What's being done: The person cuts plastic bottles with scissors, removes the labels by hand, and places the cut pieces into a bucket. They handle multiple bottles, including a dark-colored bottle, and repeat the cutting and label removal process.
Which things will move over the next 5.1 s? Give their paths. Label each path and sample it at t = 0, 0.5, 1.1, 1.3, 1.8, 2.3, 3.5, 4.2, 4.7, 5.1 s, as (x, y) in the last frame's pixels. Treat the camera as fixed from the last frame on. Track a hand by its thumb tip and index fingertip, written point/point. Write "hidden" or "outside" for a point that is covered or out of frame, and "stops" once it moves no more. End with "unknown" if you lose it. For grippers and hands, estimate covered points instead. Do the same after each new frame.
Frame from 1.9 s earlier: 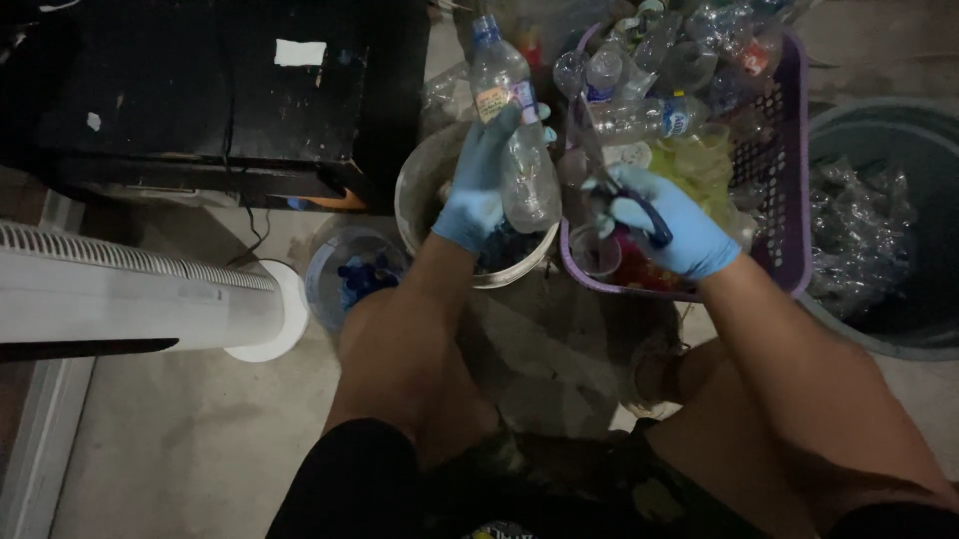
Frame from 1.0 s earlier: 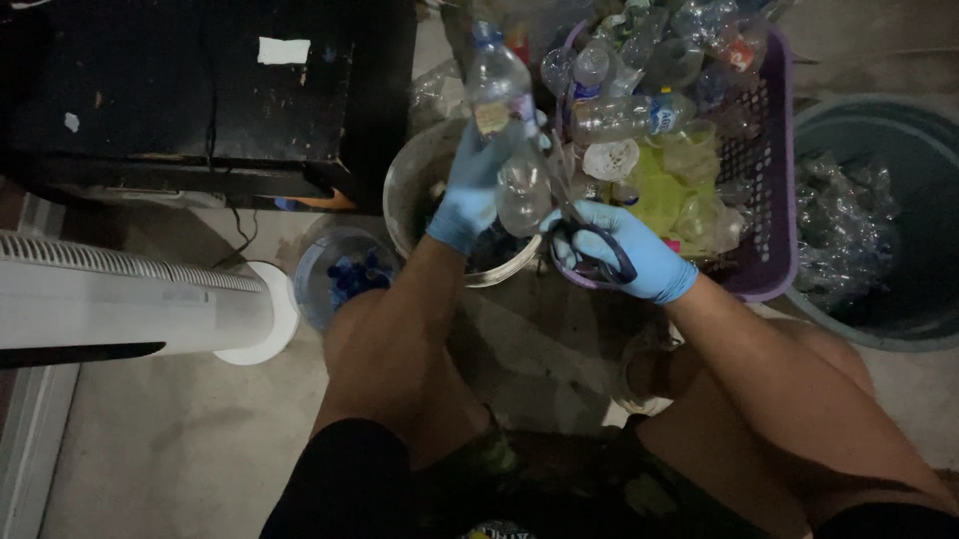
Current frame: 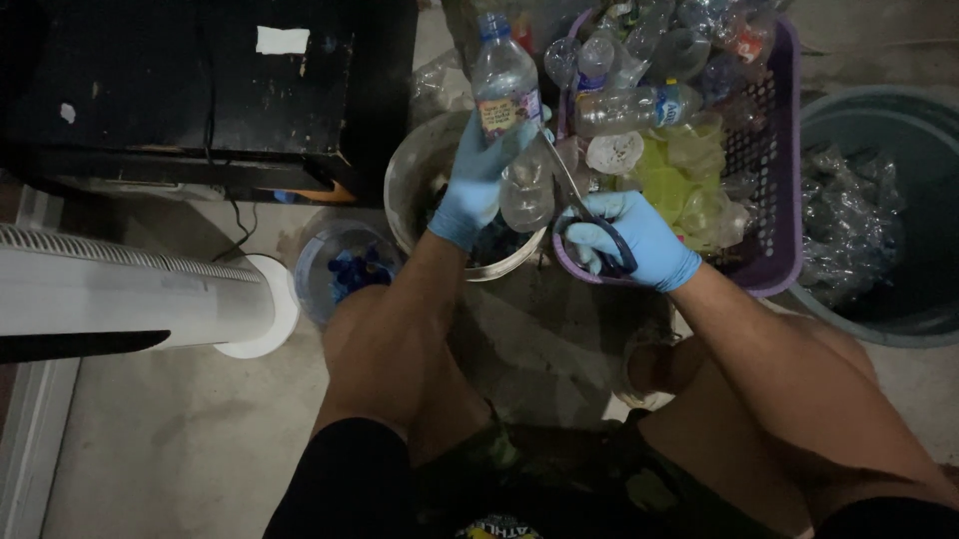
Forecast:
clear plastic bottle with blue neck: (512, 124) (473, 98) (491, 108) (496, 107) (498, 110) (570, 138) stops
printed bottle label: (509, 111) (463, 72) (483, 79) (489, 79) (491, 82) (565, 118) (578, 125) stops
left hand: (526, 132)/(518, 97) (486, 85)/(471, 72) (511, 93)/(494, 75) (516, 95)/(500, 77) (517, 98)/(499, 77) (560, 139)/(557, 82) (558, 152)/(547, 131) (553, 154)/(550, 141) (532, 131)/(528, 121) (544, 146)/(541, 131)
right hand: (574, 232)/(569, 233) (595, 218)/(600, 213) (582, 236)/(595, 228) (578, 241)/(591, 227) (574, 238)/(595, 230) (596, 170)/(602, 121) (583, 178)/(611, 100) (579, 180)/(612, 97) (581, 175)/(614, 92) (551, 208)/(616, 99)

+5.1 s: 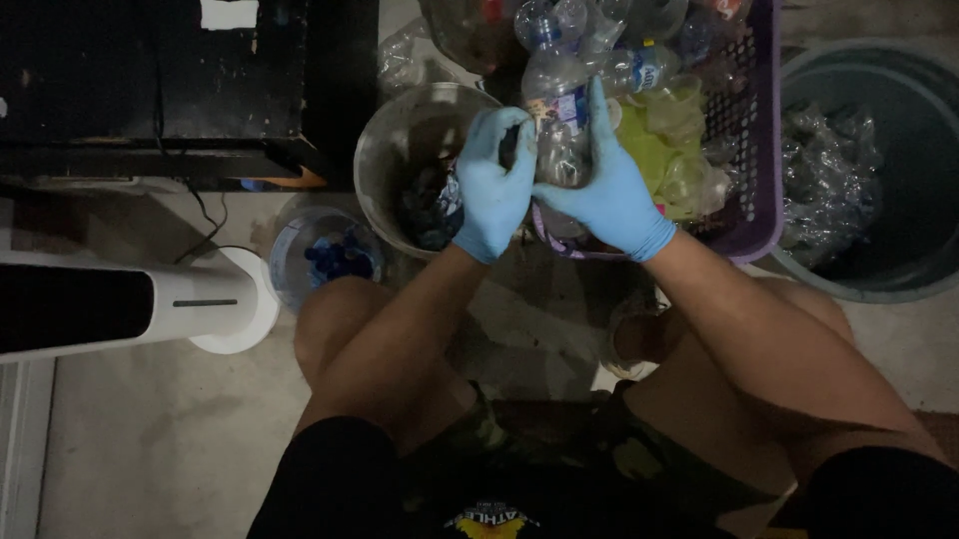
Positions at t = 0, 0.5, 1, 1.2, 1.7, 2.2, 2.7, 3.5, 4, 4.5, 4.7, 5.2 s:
printed bottle label: (556, 109) (557, 108) (562, 109) (557, 109) (557, 107) (524, 114) (519, 112) (512, 107) (531, 99) (524, 112) (530, 118) (516, 112)
left hand: (528, 132)/(525, 117) (523, 121)/(524, 113) (538, 128)/(527, 114) (517, 119)/(515, 110) (523, 121)/(523, 109) (507, 117)/(515, 102) (507, 117)/(504, 100) (512, 120)/(507, 99) (523, 123)/(521, 99) (512, 121)/(507, 100) (521, 123)/(525, 106) (519, 122)/(516, 94)
right hand: (537, 196)/(601, 81) (553, 191)/(588, 88) (560, 191)/(585, 96) (564, 192)/(567, 108) (572, 184)/(577, 101) (584, 169)/(588, 103) (593, 146)/(590, 79) (567, 159)/(587, 85) (592, 154)/(591, 78) (553, 169)/(598, 76) (552, 171)/(593, 77) (576, 171)/(593, 89)

